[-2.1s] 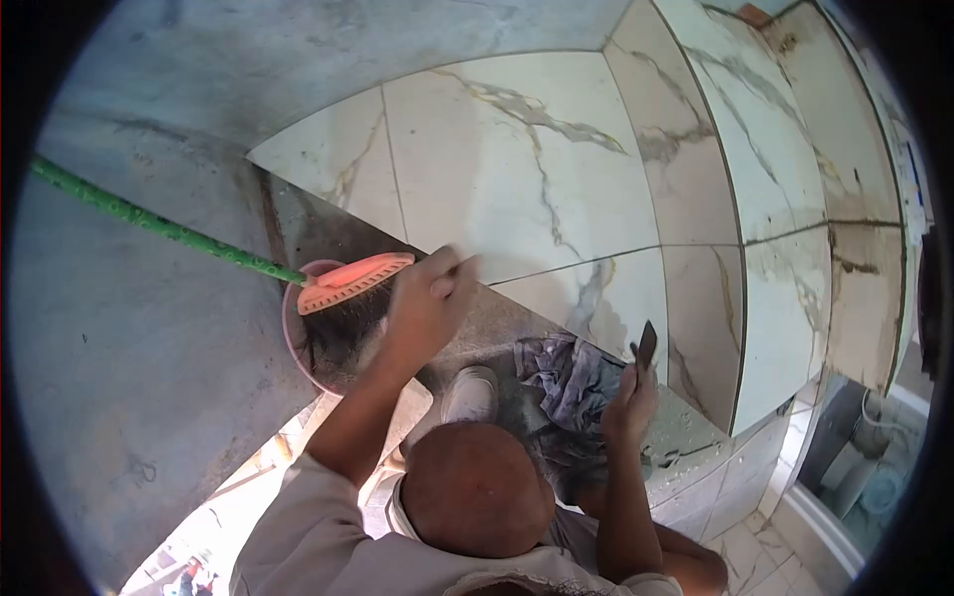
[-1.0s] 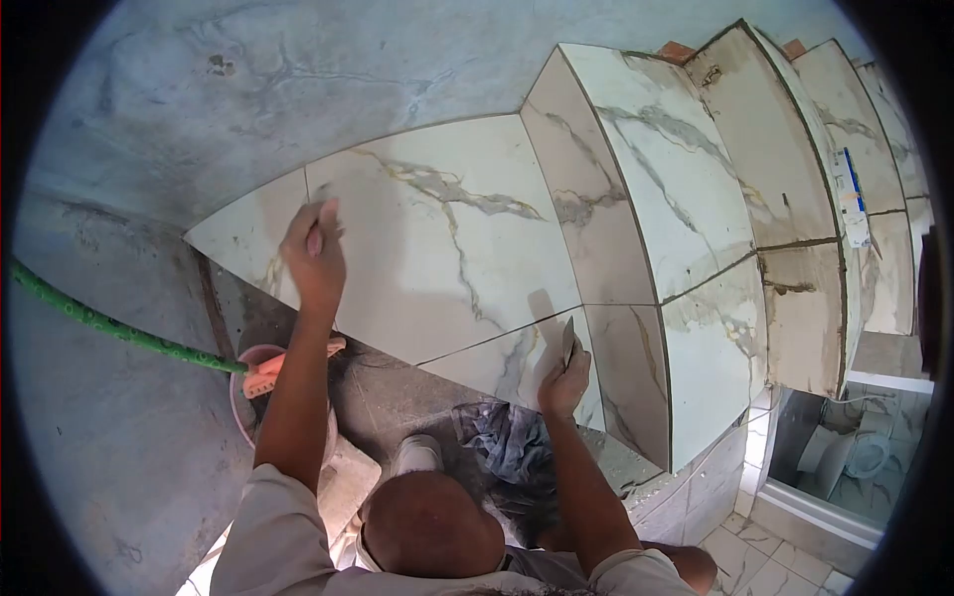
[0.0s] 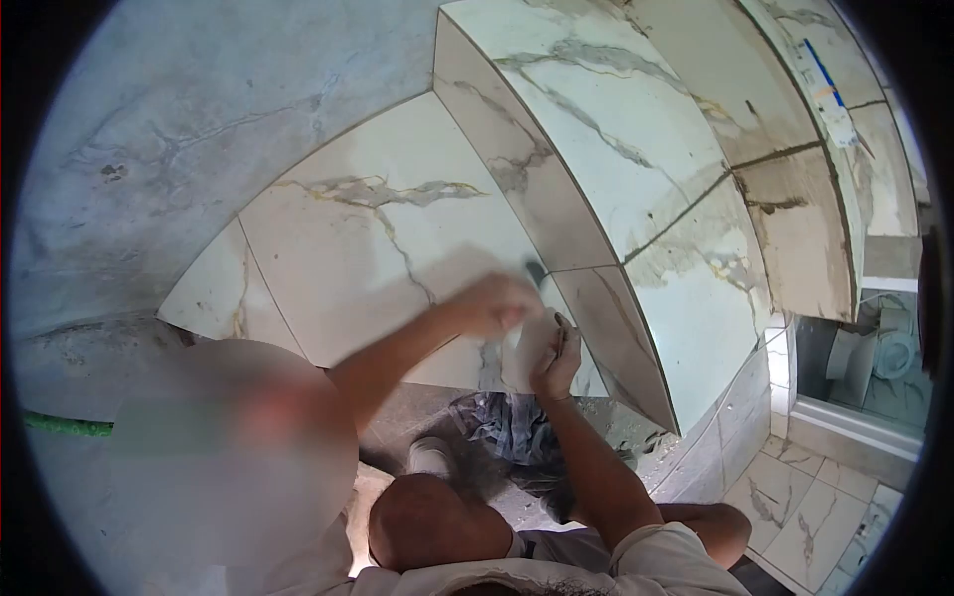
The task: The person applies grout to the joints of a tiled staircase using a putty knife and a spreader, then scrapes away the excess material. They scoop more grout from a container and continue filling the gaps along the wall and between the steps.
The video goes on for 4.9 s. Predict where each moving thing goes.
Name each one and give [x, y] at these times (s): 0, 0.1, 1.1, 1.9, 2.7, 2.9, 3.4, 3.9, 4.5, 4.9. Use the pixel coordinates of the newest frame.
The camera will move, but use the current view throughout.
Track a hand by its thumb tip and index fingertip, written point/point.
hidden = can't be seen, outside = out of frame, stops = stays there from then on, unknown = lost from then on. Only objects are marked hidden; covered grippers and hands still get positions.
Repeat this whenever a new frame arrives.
red-handled paintbrush: [522, 292] [526, 356] [300, 318] [212, 296] [226, 275] stops
metal putty knife: [560, 334] [582, 371] [709, 477] [700, 466] [729, 377] [833, 327] [861, 150] [846, 131] [858, 151] [854, 145]
round white grout container: [827, 97] [827, 97] [827, 97] [827, 97] [827, 97] [827, 97] [827, 97] [806, 77] [847, 107] [844, 103]
red plastic grout spreader: hidden hidden hidden hidden hidden [904, 174] hidden hidden [862, 137] [857, 129]
left hand: [521, 305]/[525, 304] [531, 348]/[536, 348] [282, 288]/[298, 308] [182, 271]/[199, 285] [243, 283]/[239, 265] [239, 293]/[238, 262] [318, 468]/[292, 441] [311, 524]/[269, 503] [281, 565]/[237, 553] outside/[244, 594]
right hand: [549, 340]/[556, 314] [570, 369]/[580, 343] [684, 480]/[671, 490] [677, 471]/[661, 478] [732, 400]/[737, 375] [832, 329]/[832, 318] [851, 117]/[840, 126] [822, 86]/[821, 86] [848, 100]/[839, 140] [844, 102]/[839, 136]

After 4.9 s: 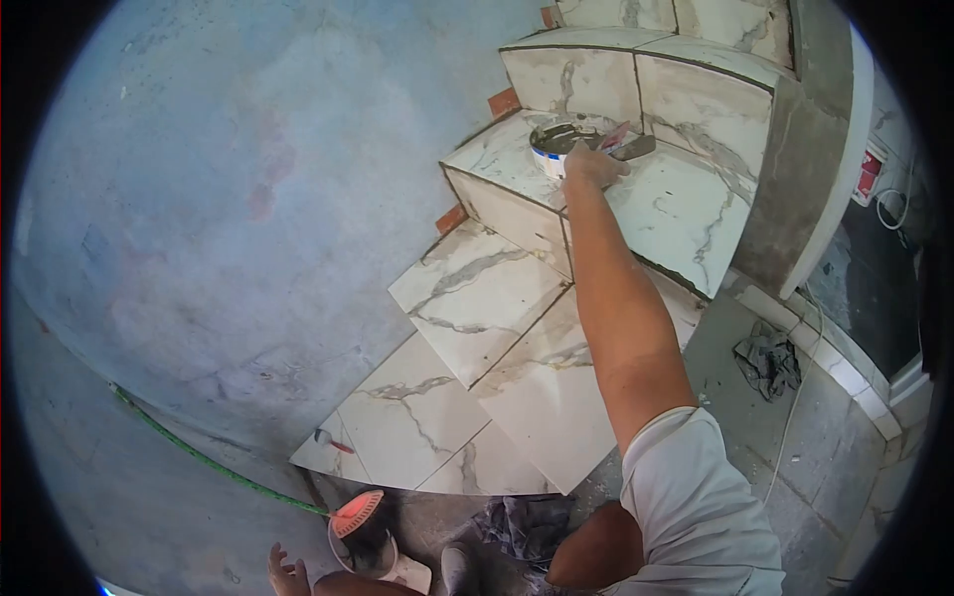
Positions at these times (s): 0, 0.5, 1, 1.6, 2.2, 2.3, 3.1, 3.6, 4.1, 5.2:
metal putty knife: [630, 150] [561, 163] [410, 421] [393, 450] [415, 450] [419, 455] [384, 456] [377, 455] [361, 450] [392, 466]
round white grout container: [572, 148] [472, 202] [364, 457] stops
red plastic grout spreader: [614, 137] [519, 164] [382, 434] [382, 428] [393, 431] [388, 431] [343, 453] [340, 457] [359, 473] [347, 471]
left hand: [302, 560]/[276, 542] [291, 519]/[278, 500] [348, 460]/[359, 445] [362, 454]/[367, 444] [388, 417]/[387, 404] [383, 424]/[383, 414] [344, 461]/[338, 450] [348, 466]/[341, 454] [373, 484]/[373, 473] [349, 479]/[347, 457]
right hand: [579, 142]/[616, 162] [517, 185]/[525, 185] [404, 447]/[405, 437] [407, 451]/[409, 445] [419, 451]/[423, 453] [423, 456]/[427, 458] [396, 471]/[380, 456] [389, 470]/[376, 454] [372, 462]/[359, 446] [397, 461]/[396, 464]

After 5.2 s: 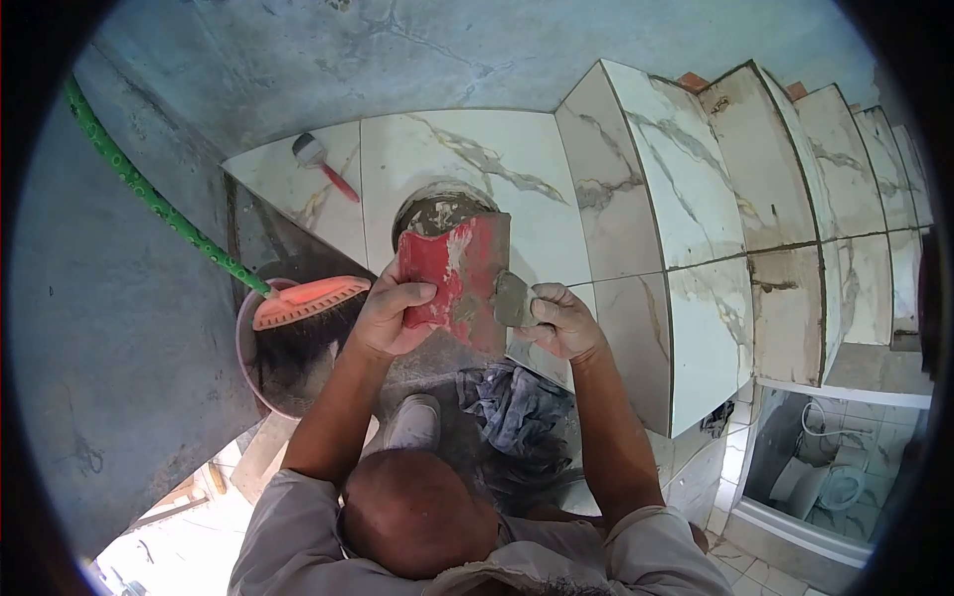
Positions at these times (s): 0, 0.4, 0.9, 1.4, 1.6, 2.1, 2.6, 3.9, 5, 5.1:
metal putty knife: [520, 302] [517, 270] hidden hidden hidden [450, 271] [536, 220] [523, 236] [497, 283] [493, 278]
red plastic grout spreader: [455, 279] [387, 245] [388, 230] [386, 241] [389, 240] [394, 237] [396, 242] [426, 250] [378, 228] [380, 226]
left hand: [430, 289]/[442, 239] [369, 256]/[373, 219] [378, 240]/[373, 221] [373, 251]/[372, 238] [375, 251]/[373, 240] [385, 247]/[377, 235] [371, 250]/[380, 224] [393, 254]/[411, 221] [354, 242]/[362, 209] [355, 241]/[357, 209]
right hand: [539, 301]/[533, 304] [531, 280]/[526, 285] [476, 247]/[482, 249] [435, 272]/[444, 275] [441, 261]/[450, 262] [456, 268]/[467, 264] [527, 237]/[512, 221] [532, 268]/[524, 232] [522, 312]/[513, 281] [515, 303]/[504, 275]

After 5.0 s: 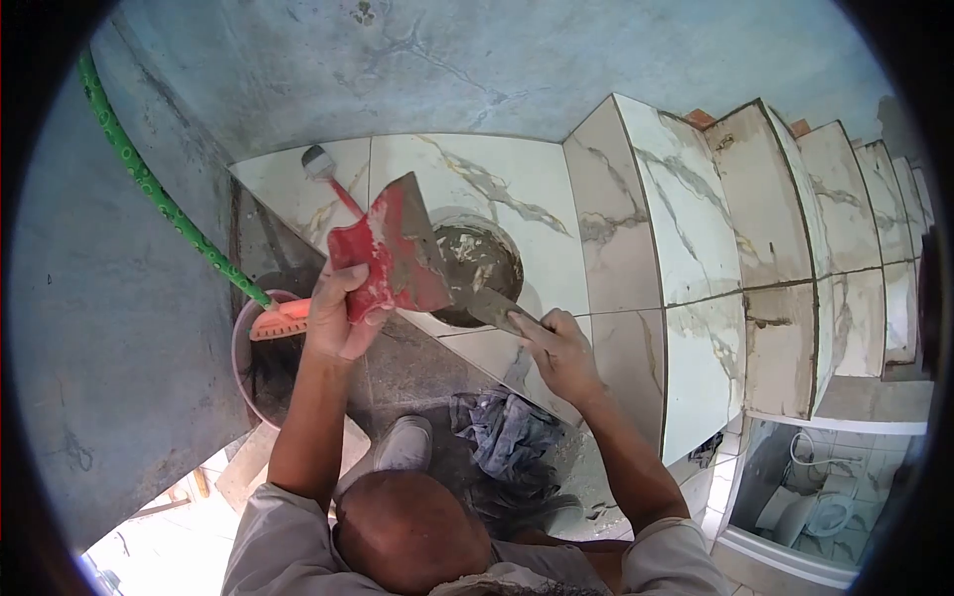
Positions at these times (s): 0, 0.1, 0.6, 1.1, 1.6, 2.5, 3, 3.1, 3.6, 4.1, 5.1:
red plastic grout spreader: [389, 253] [390, 250] [480, 214] [551, 180] [554, 178] [529, 145] [532, 148] [535, 140] [537, 148] [530, 142] [522, 141]
left hand: [364, 266]/[374, 232] [365, 264]/[368, 231] [453, 244]/[455, 227] [543, 236]/[547, 226] [563, 242]/[563, 238] [436, 158]/[426, 144] stops
right hand: [523, 343]/[516, 313] [516, 334]/[507, 305] [511, 299]/[544, 256] [550, 180]/[561, 181] [576, 174]/[550, 180] [514, 154]/[534, 142] [520, 152]/[537, 150] [521, 148]/[538, 145] [529, 158]/[544, 158] [515, 150]/[533, 142] [509, 146]/[520, 136]

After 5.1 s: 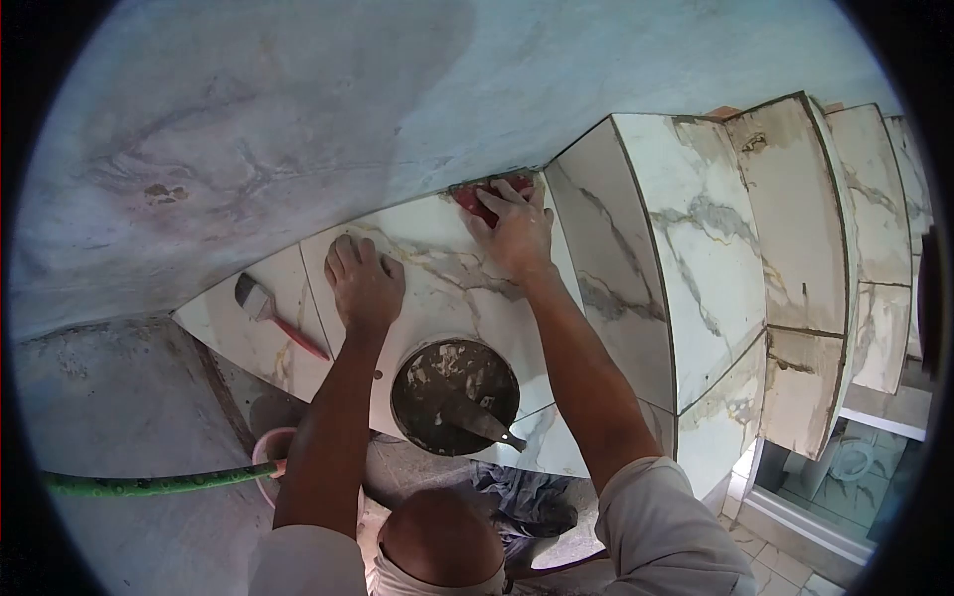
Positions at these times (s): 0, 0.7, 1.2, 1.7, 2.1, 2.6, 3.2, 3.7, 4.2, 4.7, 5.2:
red plastic grout spreader: [489, 197] [501, 192] [470, 206] [447, 208] [442, 207] [444, 207] [484, 194] [512, 217] [456, 199] [440, 213] [550, 295]
right hand: [473, 211]/[485, 188] [493, 208]/[506, 184] [464, 227]/[478, 211] [428, 231]/[441, 204] [430, 233]/[441, 206] [429, 227]/[440, 201] [474, 212]/[486, 185] [501, 239]/[512, 213] [448, 215]/[459, 192] [437, 224]/[445, 204] [609, 292]/[561, 262]

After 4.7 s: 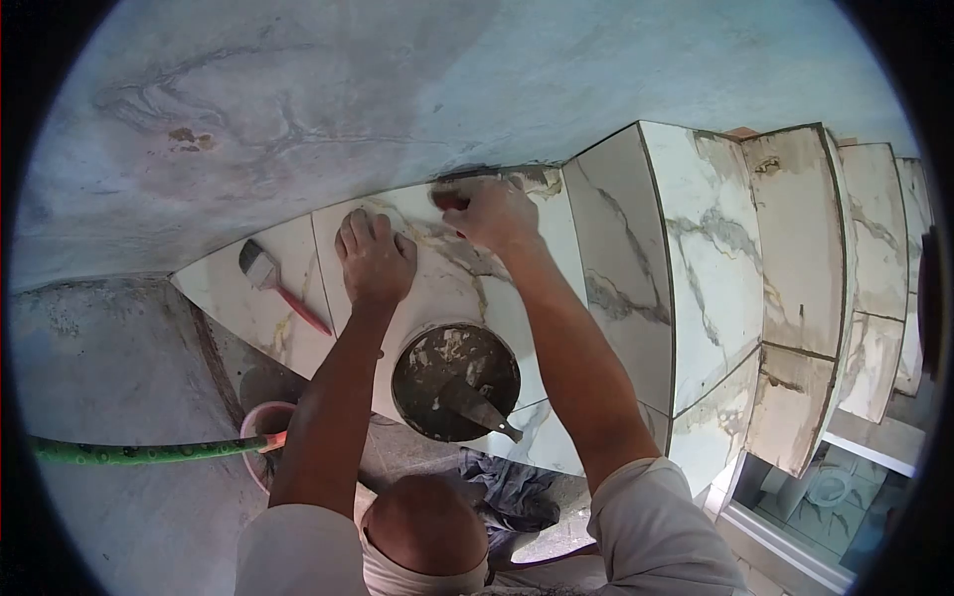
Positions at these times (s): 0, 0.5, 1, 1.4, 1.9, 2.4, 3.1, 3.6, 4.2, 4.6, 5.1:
red plastic grout spreader: [459, 197] [563, 288] [607, 423] [727, 472] [738, 482] [716, 447] [596, 227] [605, 165] [624, 169] [608, 196] [616, 163]
left hand: [396, 234]/[379, 215] [398, 233]/[382, 217] [394, 229]/[378, 214] [647, 534]/[671, 446] [727, 507]/[740, 480] [703, 467]/[712, 442] [605, 251]/[594, 212] [620, 189]/[591, 145] [643, 193]/[608, 138] [613, 206]/[603, 165] [610, 173]/[617, 136]
right hand: [456, 208]/[465, 189] [621, 291]/[577, 257] [665, 432]/[626, 397] [763, 468]/[755, 450] [753, 461]/[756, 460] [767, 437]/[747, 431] [696, 447]/[694, 425] [696, 504]/[698, 494] [696, 501]/[696, 485] stops

